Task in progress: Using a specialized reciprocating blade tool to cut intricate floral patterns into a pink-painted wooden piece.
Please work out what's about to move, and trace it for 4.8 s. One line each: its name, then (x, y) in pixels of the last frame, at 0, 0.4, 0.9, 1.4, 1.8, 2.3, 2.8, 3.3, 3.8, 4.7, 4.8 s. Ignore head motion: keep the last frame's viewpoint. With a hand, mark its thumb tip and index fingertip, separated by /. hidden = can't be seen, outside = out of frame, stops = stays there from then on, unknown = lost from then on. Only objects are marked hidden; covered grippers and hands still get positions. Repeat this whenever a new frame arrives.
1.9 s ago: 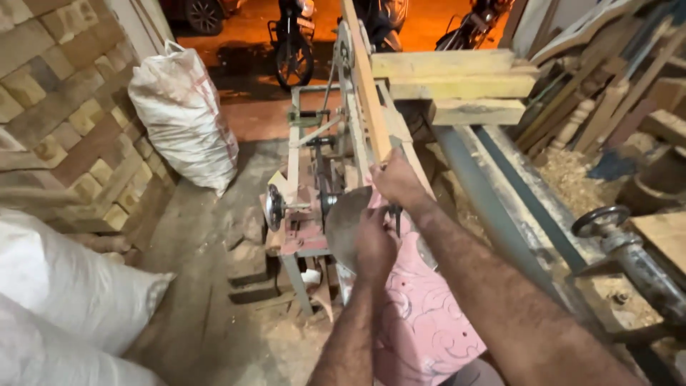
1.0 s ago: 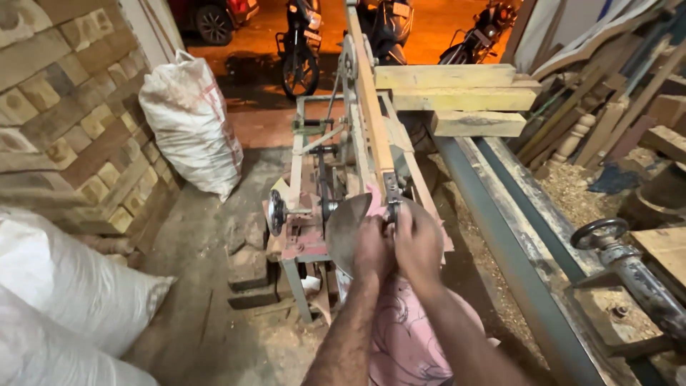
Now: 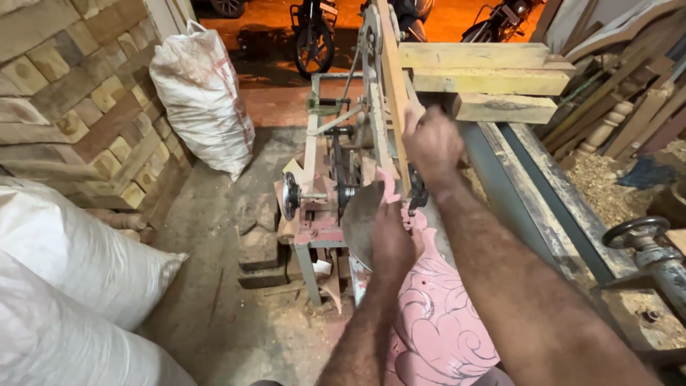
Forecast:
pink floral-patterned wooden panel: (434, 300) (439, 295) (423, 290) (427, 284) (424, 276) (430, 274) (430, 273) (429, 271) (427, 277) stops
left hand: (413, 226)/(400, 197) (409, 234)/(399, 201) (386, 225)/(371, 205) (391, 218)/(376, 196) (387, 217)/(372, 197) (363, 288)/(339, 249) (432, 311)/(435, 301) (372, 296)/(376, 291) (405, 282)/(408, 280) (302, 162)/(288, 166) (297, 165)/(285, 169)
right hand: (416, 103)/(424, 119) (420, 123)/(432, 141) (490, 264)/(484, 270) (469, 253)/(463, 257) (464, 240)/(457, 240) (436, 214)/(432, 200) (429, 219)/(421, 202) (425, 220)/(417, 204) (424, 225)/(415, 209) (426, 226)/(422, 206) (428, 227)/(423, 206)

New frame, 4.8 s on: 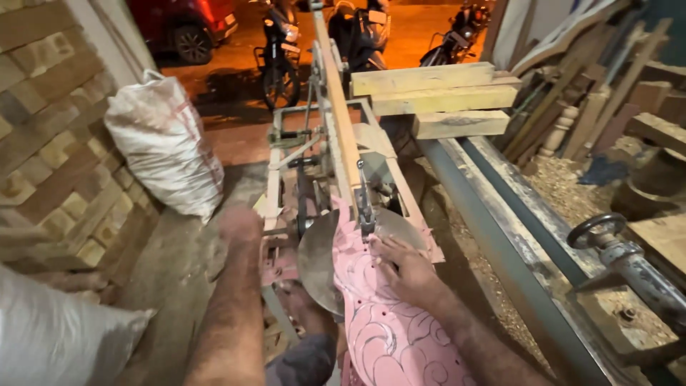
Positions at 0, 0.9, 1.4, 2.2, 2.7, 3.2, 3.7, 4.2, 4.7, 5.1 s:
pink floral-patterned wooden panel: (386, 320) (383, 315) (383, 317) (384, 313) (388, 315) (389, 320) (402, 329) (403, 331) (388, 328) (387, 329)
left hand: (253, 211)/(242, 215) (247, 221)/(243, 233) (248, 225)/(241, 235) (252, 249)/(241, 253) (252, 242)/(244, 247) (256, 282)/(253, 285) (364, 279)/(343, 254) (361, 278)/(343, 252) (355, 276)/(342, 249) (353, 272)/(345, 246)

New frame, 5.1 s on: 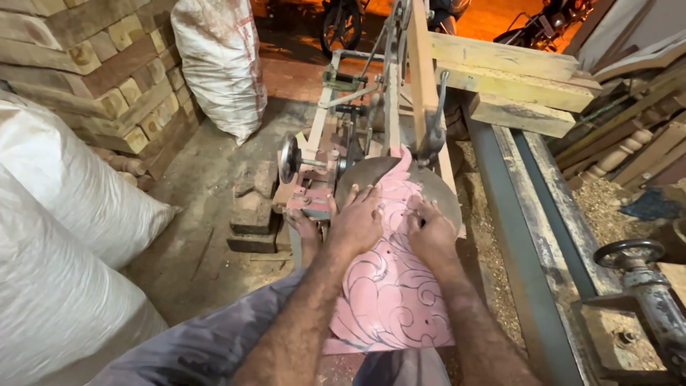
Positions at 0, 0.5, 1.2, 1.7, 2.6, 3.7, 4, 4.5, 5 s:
pink floral-patterned wooden panel: (392, 273) (387, 272) (387, 274) (385, 270) (387, 269) (388, 265) (392, 267) (427, 265) (436, 263)
left hand: (377, 213)/(376, 188) (374, 211)/(379, 188) (374, 210)/(377, 187) (375, 208)/(378, 187) (374, 209)/(378, 187) (378, 183)/(398, 172) (378, 186)/(397, 172) (378, 192)/(384, 171) (379, 194)/(379, 172)
right hand: (412, 214)/(413, 199) (412, 215)/(415, 198) (412, 217)/(412, 201) (413, 216)/(414, 199) (414, 219)/(413, 201) (355, 242)/(408, 219) (346, 247)/(408, 214) (370, 262)/(413, 210) (389, 269)/(421, 209)

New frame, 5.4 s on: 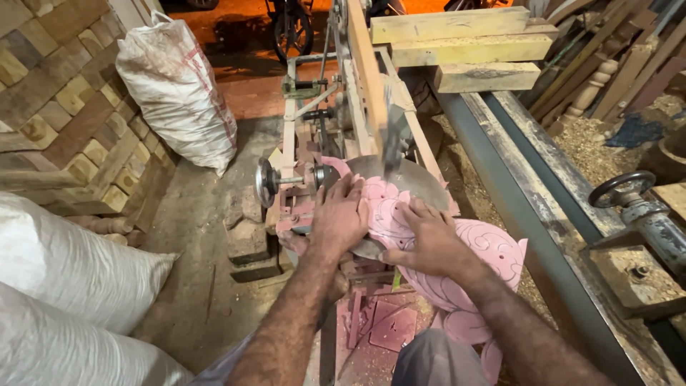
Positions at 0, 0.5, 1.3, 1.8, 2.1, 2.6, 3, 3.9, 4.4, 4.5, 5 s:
pink floral-patterned wooden panel: (439, 249) (442, 242) (439, 229) (437, 223) (442, 220) (446, 219) (443, 211) stops
left hand: (365, 202)/(358, 178) (366, 202)/(355, 180) (367, 202)/(359, 181) (368, 204)/(358, 182) (373, 206)/(358, 184) (376, 207)/(358, 183) stops
right hand: (388, 260)/(405, 204) (396, 258)/(407, 203) (399, 254)/(400, 198) (406, 251)/(401, 196) (415, 249)/(408, 195) (420, 247)/(412, 193) (420, 241)/(405, 192) stops

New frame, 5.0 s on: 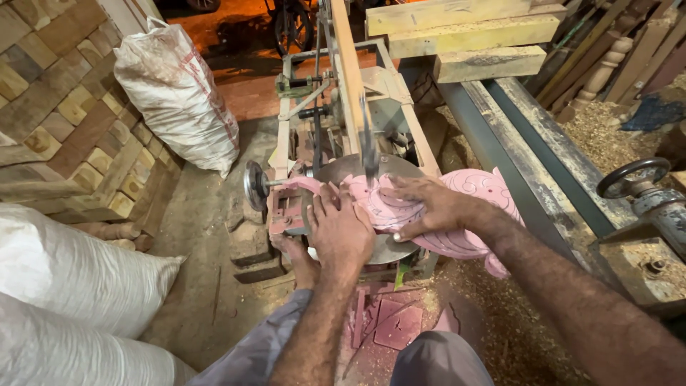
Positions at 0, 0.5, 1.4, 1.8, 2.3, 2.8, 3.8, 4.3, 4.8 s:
pink floral-patterned wooden panel: (427, 214) (428, 216) (429, 224) (431, 225) (429, 225) (428, 229) (428, 229) (429, 236) (429, 238)
right hand: (401, 242)/(388, 193) (398, 241)/(389, 194) (394, 224)/(382, 195) (395, 214)/(387, 194) (395, 214)/(384, 193) (393, 213)/(383, 194) stops

